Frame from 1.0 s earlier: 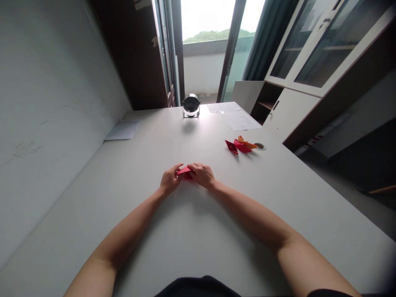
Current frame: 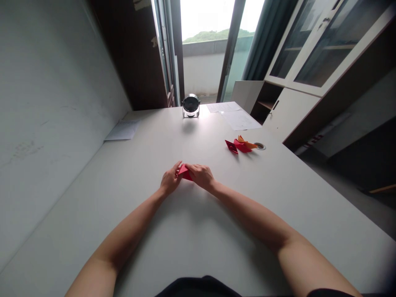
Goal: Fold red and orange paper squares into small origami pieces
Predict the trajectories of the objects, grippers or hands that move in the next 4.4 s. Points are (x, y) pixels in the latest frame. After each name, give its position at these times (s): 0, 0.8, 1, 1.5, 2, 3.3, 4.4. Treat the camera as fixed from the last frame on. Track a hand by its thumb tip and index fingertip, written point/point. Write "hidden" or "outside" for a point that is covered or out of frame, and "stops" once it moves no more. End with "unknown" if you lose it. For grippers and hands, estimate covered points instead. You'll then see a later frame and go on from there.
left hand: (183, 172)/(182, 162) (177, 171)/(180, 168) (176, 171)/(180, 168) (180, 171)/(183, 168) (181, 170)/(182, 165) (181, 170)/(180, 170) (182, 170)/(182, 172)
right hand: (189, 170)/(186, 167) (190, 170)/(184, 168) (188, 168)/(186, 170) (187, 171)/(186, 173) (187, 174)/(187, 176) (188, 172)/(185, 169) (190, 168)/(192, 172)

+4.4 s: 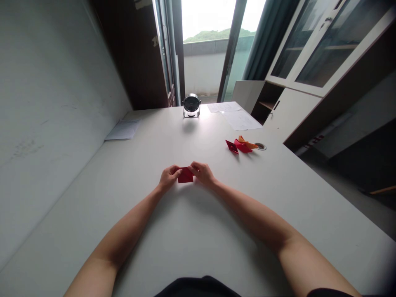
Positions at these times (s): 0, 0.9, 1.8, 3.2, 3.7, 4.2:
red folded origami paper: (186, 175) (182, 170) (182, 169) (189, 172) (190, 171) (187, 165)

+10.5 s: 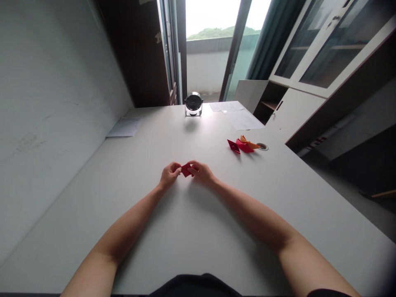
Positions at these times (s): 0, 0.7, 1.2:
right hand: (189, 169)/(187, 166) (189, 170)/(190, 173) (188, 170)/(193, 174)

